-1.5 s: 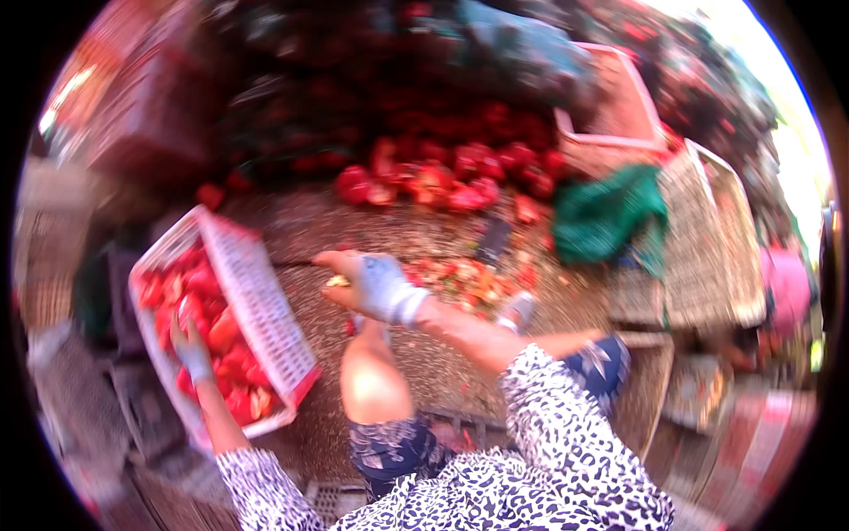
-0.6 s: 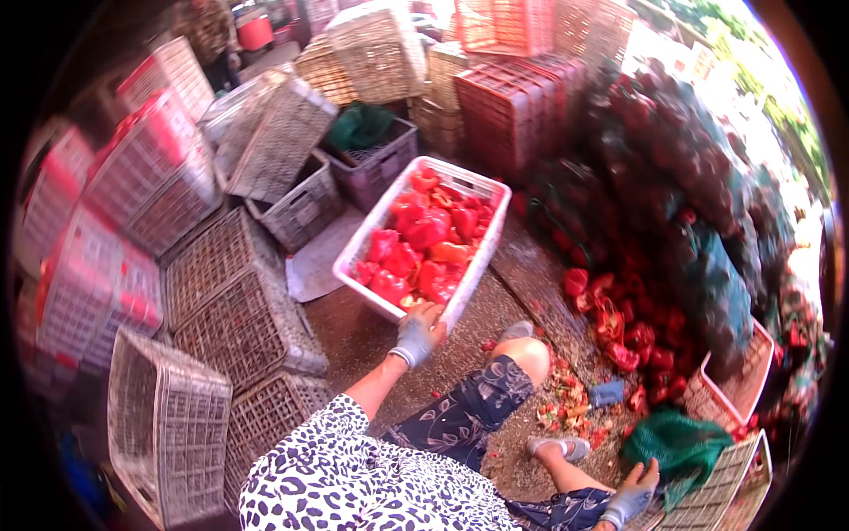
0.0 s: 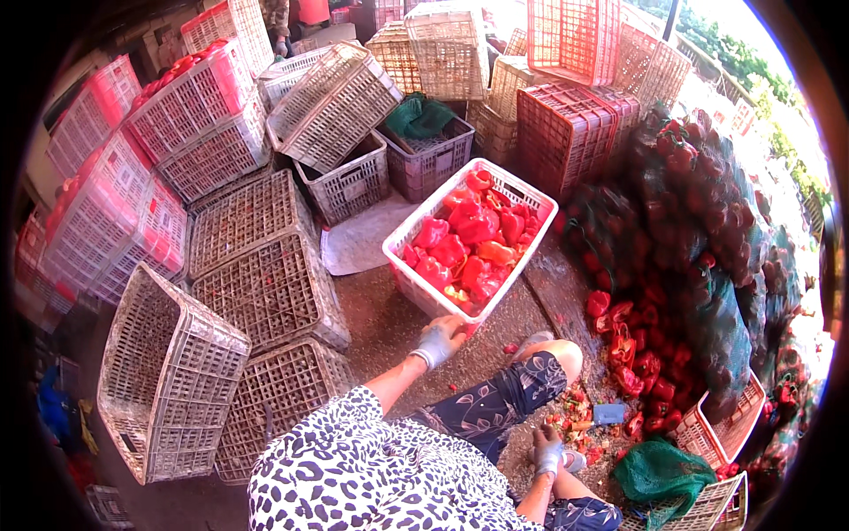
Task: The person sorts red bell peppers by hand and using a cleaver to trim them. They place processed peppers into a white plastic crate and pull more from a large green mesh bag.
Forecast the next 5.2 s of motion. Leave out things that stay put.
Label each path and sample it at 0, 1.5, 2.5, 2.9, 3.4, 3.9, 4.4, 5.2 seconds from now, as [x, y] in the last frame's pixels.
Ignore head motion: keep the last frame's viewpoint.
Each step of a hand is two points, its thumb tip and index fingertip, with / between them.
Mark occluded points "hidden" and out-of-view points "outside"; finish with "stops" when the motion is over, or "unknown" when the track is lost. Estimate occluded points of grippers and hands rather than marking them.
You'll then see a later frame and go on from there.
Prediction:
long red pepper half: [643, 314] [643, 314] [643, 314] [643, 314] [627, 307] [614, 321] [597, 353] [568, 378]
left hand: [463, 336]/[462, 321] [452, 356]/[454, 344] [530, 331]/[532, 325] [608, 311]/[607, 305] [620, 312]/[616, 304] [601, 323]/[603, 320] [596, 357]/[597, 356] [562, 379]/[569, 380]
right hand: [536, 432]/[541, 427] [510, 435]/[516, 431] [508, 433]/[510, 432] [521, 417]/[523, 417] [506, 429]/[504, 430] [581, 393]/[586, 395] [592, 363]/[612, 350] [578, 382]/[591, 378]

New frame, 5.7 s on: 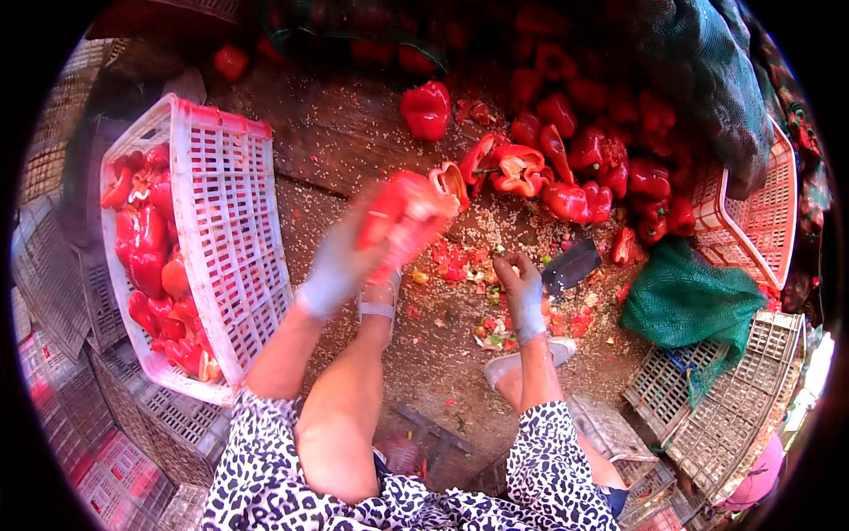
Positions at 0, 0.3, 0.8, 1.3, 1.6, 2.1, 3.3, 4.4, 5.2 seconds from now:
long red pepper half: [405, 219] [109, 161] [153, 159] [153, 159] [153, 159] [153, 159] hidden hidden hidden
small red pepper half: [450, 185] [450, 185] [452, 186] [414, 242] [314, 263] [106, 205] hidden hidden hidden
split red bell pepper: [565, 200] [565, 200] [565, 200] [565, 200] [565, 200] [565, 200] [503, 249] [438, 246] [431, 295]
left hand: [377, 241]/[365, 202] [128, 180]/[98, 164] [249, 230]/[228, 186] [419, 247]/[423, 231] [327, 266]/[326, 227] [113, 212]/[90, 201] [437, 274]/[436, 236] [431, 256]/[427, 241] [412, 291]/[420, 270]
right hand: [497, 265]/[498, 259] [465, 248]/[473, 217] [459, 220]/[464, 209] [404, 287]/[409, 273] [352, 323]/[340, 310] [658, 416]/[668, 409] [521, 254]/[515, 234] [439, 256]/[472, 224] [459, 308]/[461, 287]

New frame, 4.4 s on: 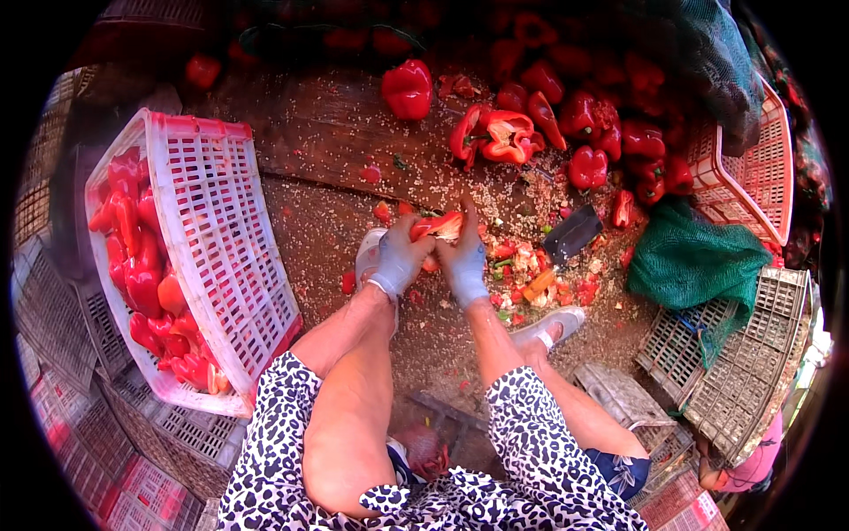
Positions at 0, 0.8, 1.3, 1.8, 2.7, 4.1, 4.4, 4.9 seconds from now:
split red bell pepper: [436, 227] [434, 282] [94, 212] [141, 211] [133, 218] stops
torn-open red bell pepper: [504, 137] [504, 137] [504, 137] [504, 137] [429, 231] [406, 220] [369, 213] [49, 237]
pepper core with green stem: hidden hidden hidden hidden hidden [445, 211] [485, 185] [493, 225]
left hand: [431, 239]/[425, 224] [415, 276]/[421, 254] [88, 231]/[71, 220] [172, 235]/[158, 202] [409, 215]/[432, 226] [389, 222]/[394, 186] [349, 239]/[339, 186] [81, 232]/[46, 226]
right hand: [439, 237]/[469, 202] [465, 289]/[465, 267] [656, 358]/[672, 339] [659, 353]/[679, 331] [458, 251]/[442, 239] [472, 179]/[456, 178] [503, 172]/[495, 164] [517, 213]/[509, 209]

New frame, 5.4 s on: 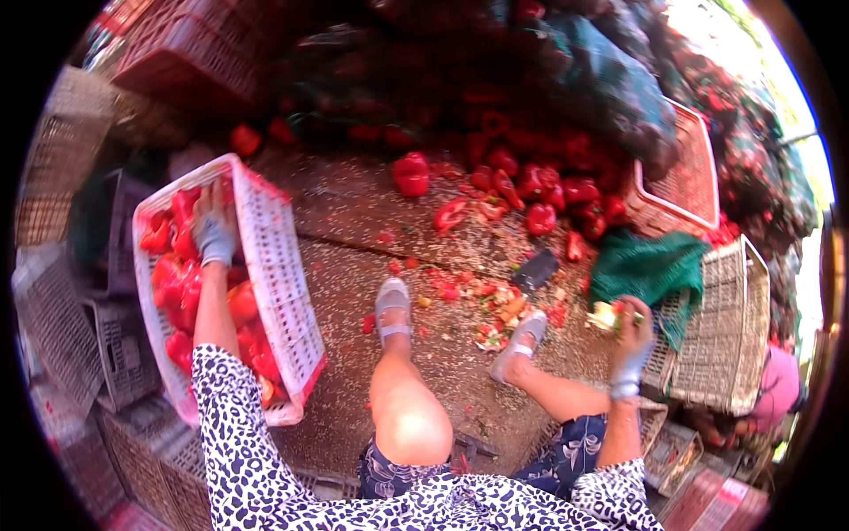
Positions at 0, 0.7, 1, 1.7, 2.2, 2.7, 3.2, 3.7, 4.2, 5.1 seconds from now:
red pepper pieces: [508, 189] [508, 189] [511, 188] [535, 196] [236, 279] hidden hidden hidden hidden hidden
red pepper slice: [451, 214] [451, 214] [451, 214] [451, 214] [451, 214] [451, 214] [325, 244] hidden hidden hidden
dark red pepper half: [483, 178] [483, 178] [483, 178] [483, 178] [483, 178] [483, 178] [483, 178] [483, 178] [505, 188] hidden
left hand: [229, 203]/[218, 177] [224, 206]/[216, 180] [220, 214]/[209, 187] [228, 212]/[214, 185] [215, 206]/[210, 191] [220, 236]/[202, 208] [171, 232]/[179, 216] [228, 273]/[203, 253] [223, 275]/[199, 256] unknown
right hand: [629, 311]/[625, 306] [558, 268]/[568, 243] [502, 207]/[522, 196] [542, 221]/[549, 211] [260, 283]/[263, 251] [460, 214]/[453, 190] [344, 250]/[347, 228] [471, 210]/[481, 185] [491, 194]/[508, 183] [490, 185]/[514, 169]

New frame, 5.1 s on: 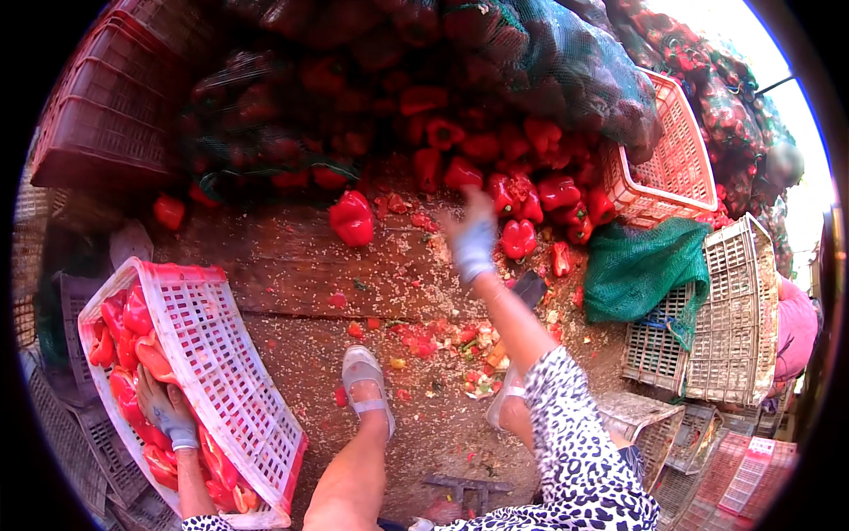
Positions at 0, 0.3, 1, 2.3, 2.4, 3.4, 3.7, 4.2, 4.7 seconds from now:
cleaver with wooden handle: [528, 291] [528, 291] [528, 291] [528, 291] [528, 291] [528, 291] [526, 301] [555, 310] [560, 288]
cut red bell pepper: [513, 195] [507, 194] [513, 218] [121, 313] [121, 312] hidden hidden hidden hidden
small red bell pepper: [517, 239] [517, 239] [517, 239] [517, 239] [517, 239] [517, 239] [517, 239] [519, 233] [527, 286]
right hand: [438, 216]/[464, 189] [512, 188]/[531, 177] [536, 208]/[520, 199] [526, 386]/[523, 373] [521, 391]/[518, 378] [500, 329]/[517, 319] [506, 327]/[505, 318] [536, 343]/[536, 335] [538, 326]/[543, 317]

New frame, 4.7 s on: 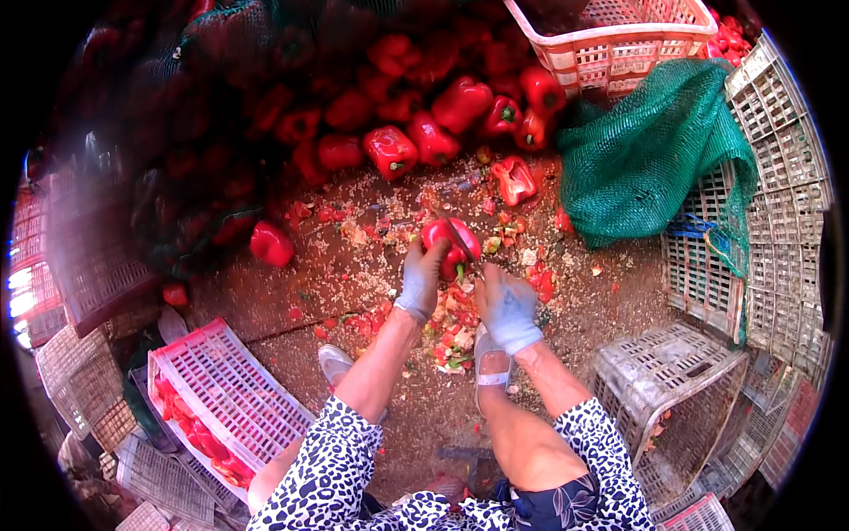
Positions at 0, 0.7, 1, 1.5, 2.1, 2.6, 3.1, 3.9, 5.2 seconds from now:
cleaver with wooden handle: [463, 248] [465, 264] [482, 259] [488, 233] [437, 237] [455, 256] [455, 257] [429, 264] [412, 241]
small red bell pepper: [448, 246] [448, 297] stops
red bell pepper with green stem: [390, 151] [382, 147] [406, 148] [415, 177] [456, 280] [396, 297] stops
large red bell pepper: [271, 243] [271, 243] [271, 243] [271, 243] [271, 243] [275, 239] [319, 233] [408, 267] hidden
dark red bell pepper: [340, 151] [340, 151] [340, 151] [340, 151] [340, 151] [340, 151] [340, 151] [340, 151] [396, 230]
left hand: [445, 238]/[440, 230] [399, 145]/[364, 141] [405, 142]/[377, 135] [403, 165]/[406, 162] [455, 288]/[445, 250] [285, 236]/[253, 241] [306, 231]/[311, 222] [396, 273]/[395, 241] [381, 224]/[406, 236]
right hand: [484, 288]/[488, 275] [487, 301]/[495, 292] [497, 299]/[502, 290] [501, 282]/[507, 265] [477, 287]/[481, 269] [477, 292]/[482, 280] [476, 302]/[484, 286] [461, 310]/[463, 288] [458, 289]/[453, 260]

